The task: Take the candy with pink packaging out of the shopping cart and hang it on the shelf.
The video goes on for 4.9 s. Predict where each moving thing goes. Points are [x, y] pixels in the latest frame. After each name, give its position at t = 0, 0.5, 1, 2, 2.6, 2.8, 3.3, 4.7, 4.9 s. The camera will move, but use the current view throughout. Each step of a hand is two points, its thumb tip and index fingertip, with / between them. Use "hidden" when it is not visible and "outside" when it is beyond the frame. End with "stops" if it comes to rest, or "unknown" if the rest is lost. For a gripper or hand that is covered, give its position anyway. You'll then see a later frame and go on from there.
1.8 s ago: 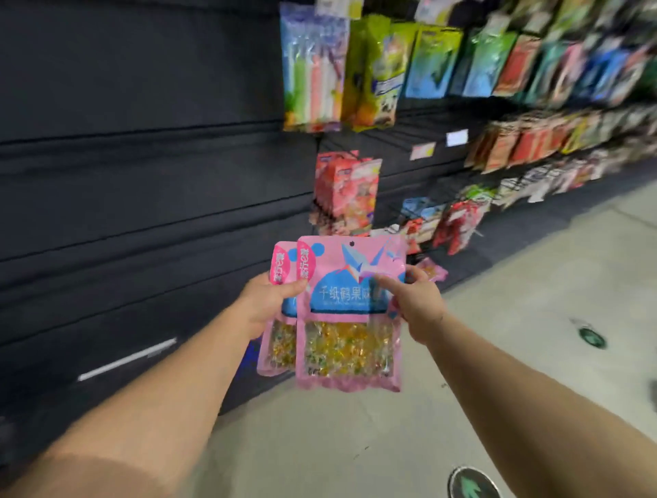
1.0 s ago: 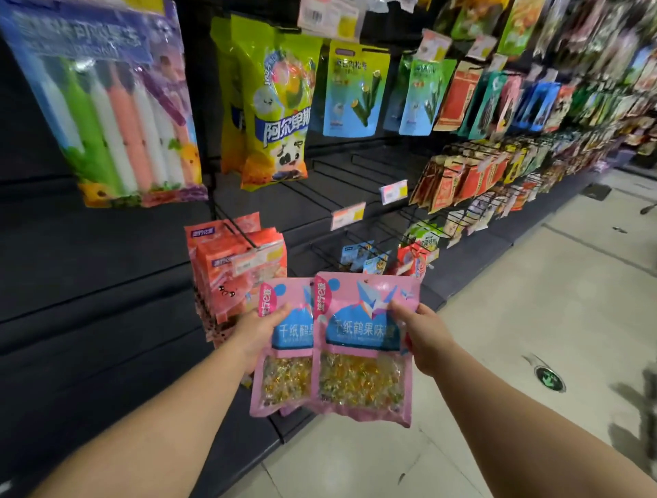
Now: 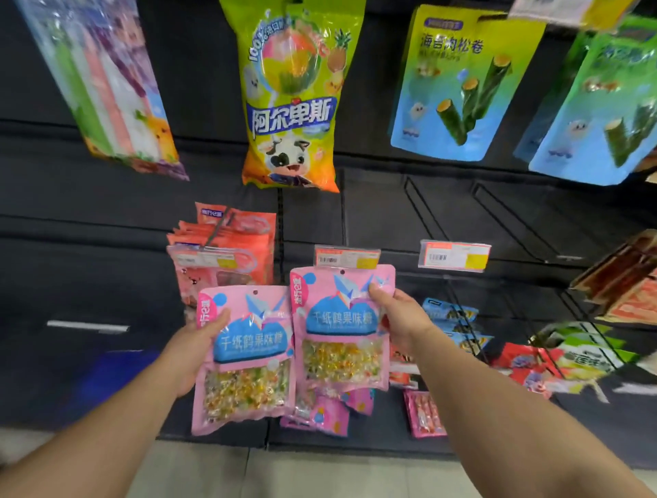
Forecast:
pink candy bag: [342, 329] [348, 298] [345, 291] [348, 285] [351, 235] [351, 235] [351, 235] hidden hidden
pink candy bag: [244, 357] [249, 349] [244, 365] [293, 355] [306, 345] [319, 326] [337, 306] hidden hidden
left hand: [234, 312]/[236, 319] [237, 305]/[239, 310] [226, 318]/[232, 328] [277, 304]/[284, 313] [290, 294]/[293, 308] [307, 278]/[301, 296] [315, 262]/[322, 274] outside outside
right hand: [366, 289]/[361, 297] [368, 262]/[366, 267] [373, 259]/[369, 263] [368, 264]/[365, 273] [375, 263]/[386, 270] [367, 273]/[359, 282] [377, 254]/[371, 262] outside outside

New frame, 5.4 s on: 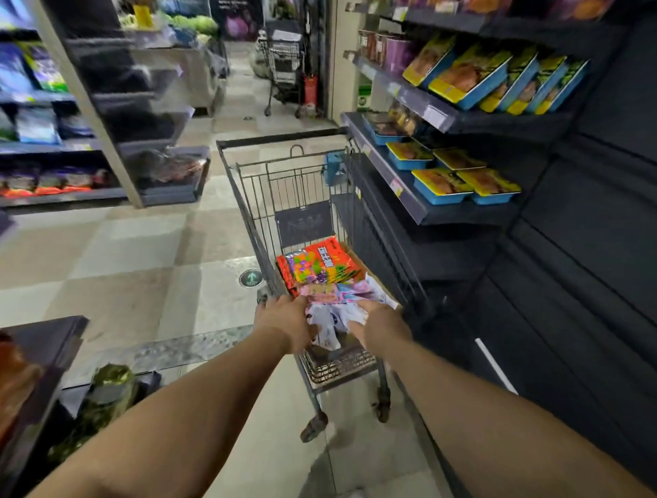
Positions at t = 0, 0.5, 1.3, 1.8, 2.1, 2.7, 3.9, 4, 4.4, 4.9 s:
pink candy bag: [328, 293] [328, 293] [328, 293] [346, 290] [348, 295] [354, 285] hidden hidden hidden hidden
pink candy bag: [313, 293] [313, 293] [337, 283] [348, 268] [346, 294] [342, 263] hidden hidden hidden hidden
left hand: [320, 324]/[306, 298] [339, 275]/[327, 261] [328, 301]/[341, 286] [348, 276]/[342, 282] [350, 295]/[342, 298] [357, 271]/[354, 273] unknown
right hand: [348, 322]/[357, 308] [380, 269]/[390, 265] [351, 294]/[362, 303] [366, 297]/[370, 298] [371, 310]/[376, 311] [380, 295]/[382, 304] unknown

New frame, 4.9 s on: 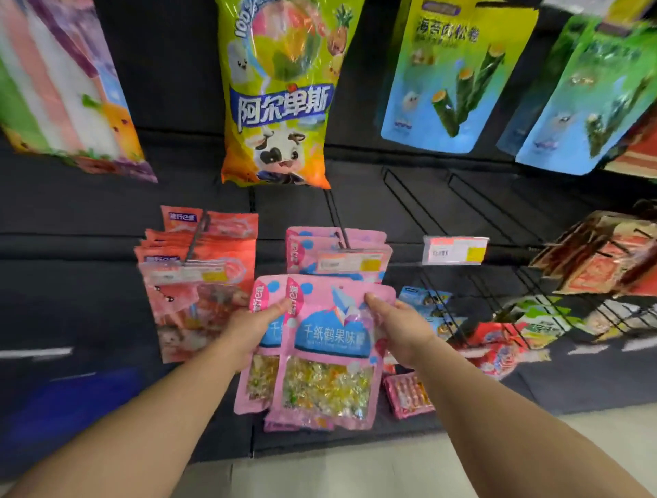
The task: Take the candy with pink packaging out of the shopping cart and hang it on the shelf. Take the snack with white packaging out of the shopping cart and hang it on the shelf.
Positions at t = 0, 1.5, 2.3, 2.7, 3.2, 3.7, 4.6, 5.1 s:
pink candy bag: [332, 351] [371, 302] [391, 278] [391, 278] [391, 278] [391, 278] hidden hidden
pink candy bag: [264, 344] [240, 375] [291, 366] [336, 325] [336, 312] [341, 312] [331, 295] [331, 295]
left hand: [299, 302]/[290, 307] [239, 330]/[230, 341] [286, 328]/[278, 330] [311, 282]/[306, 290] [310, 260]/[308, 272] [307, 263]/[306, 277] outside unknown
right hand: [366, 295]/[362, 303] [372, 261]/[377, 265] [340, 307]/[334, 303] [367, 275]/[362, 281] [372, 257]/[367, 263] [372, 254]/[368, 260] outside unknown

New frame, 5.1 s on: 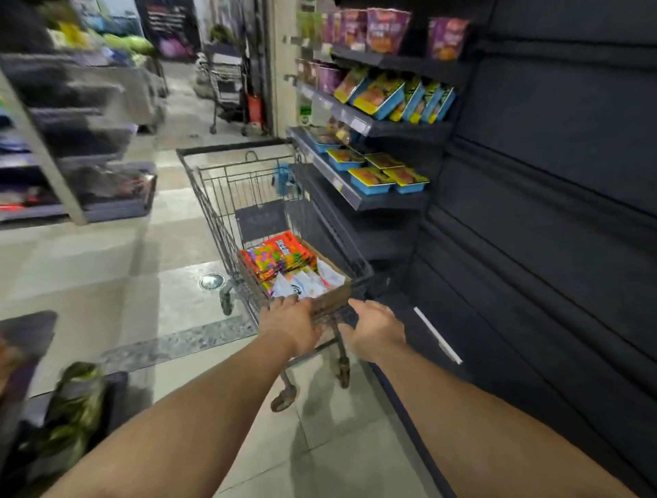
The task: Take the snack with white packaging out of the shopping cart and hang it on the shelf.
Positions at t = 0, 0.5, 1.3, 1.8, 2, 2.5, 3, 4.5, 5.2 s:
White Rabbit candy bag: [305, 284] [305, 284] [305, 284] [290, 284] [287, 285] [322, 249] [417, 312] hidden hidden
White Rabbit candy bag: [284, 289] [284, 289] [284, 289] [279, 276] [277, 268] [307, 241] [400, 298] outside hidden
left hand: [326, 321]/[311, 299] [280, 267]/[267, 255] [275, 288]/[283, 286] [274, 275]/[274, 276] [283, 265]/[277, 271] [312, 234]/[312, 241] [422, 280]/[426, 289] unknown
right hand: [341, 319]/[351, 294] [318, 260]/[324, 251] [306, 276]/[311, 280] [291, 290]/[296, 291] [287, 286]/[289, 294] [340, 251]/[333, 260] [463, 323]/[455, 325] unknown

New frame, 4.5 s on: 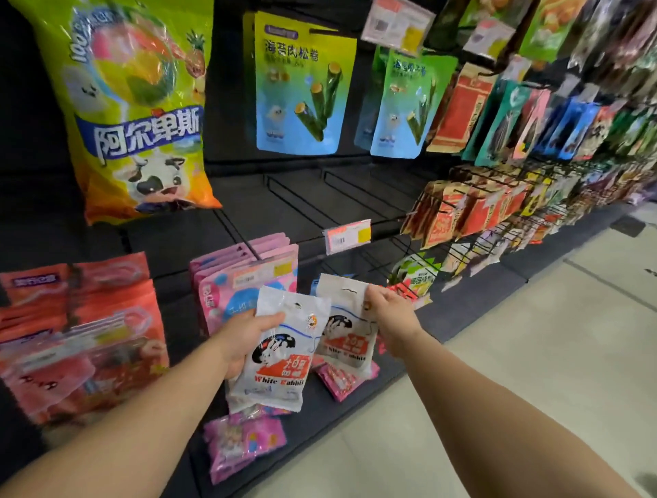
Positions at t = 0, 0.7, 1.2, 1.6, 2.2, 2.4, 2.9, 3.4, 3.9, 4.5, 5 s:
White Rabbit candy bag: [347, 324] [405, 252] [409, 240] [409, 227] [446, 196] [446, 196] [446, 196] hidden hidden hidden hidden
White Rabbit candy bag: [280, 350] [303, 320] [302, 320] [310, 307] [331, 272] [331, 275] [329, 271] [321, 255] stops
left hand: [285, 317]/[289, 318] [298, 293]/[293, 295] [296, 295]/[291, 296] [306, 282]/[299, 284] [319, 252]/[314, 253] [320, 253]/[311, 254] [320, 257]/[317, 252] [313, 331]/[298, 329] outside unknown
right hand: [366, 289]/[353, 292] [344, 247]/[341, 246] [334, 240]/[336, 237] [339, 232]/[343, 233] [345, 237]/[343, 238] [342, 233]/[340, 236] [339, 234]/[338, 237] [330, 319]/[326, 317] outside unknown

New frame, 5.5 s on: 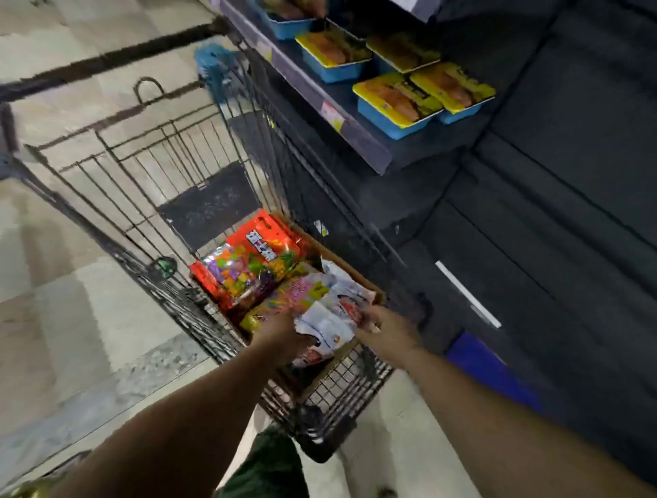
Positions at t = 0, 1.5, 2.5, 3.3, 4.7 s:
White Rabbit candy bag: [321, 334] [347, 345] [409, 370] hidden hidden
White Rabbit candy bag: [347, 304] [339, 301] [357, 322] hidden hidden
left hand: [316, 340]/[297, 319] [323, 309]/[326, 307] [418, 291]/[413, 300] unknown
right hand: [351, 329]/[359, 314] [360, 326]/[369, 339] [443, 349]/[440, 352] unknown

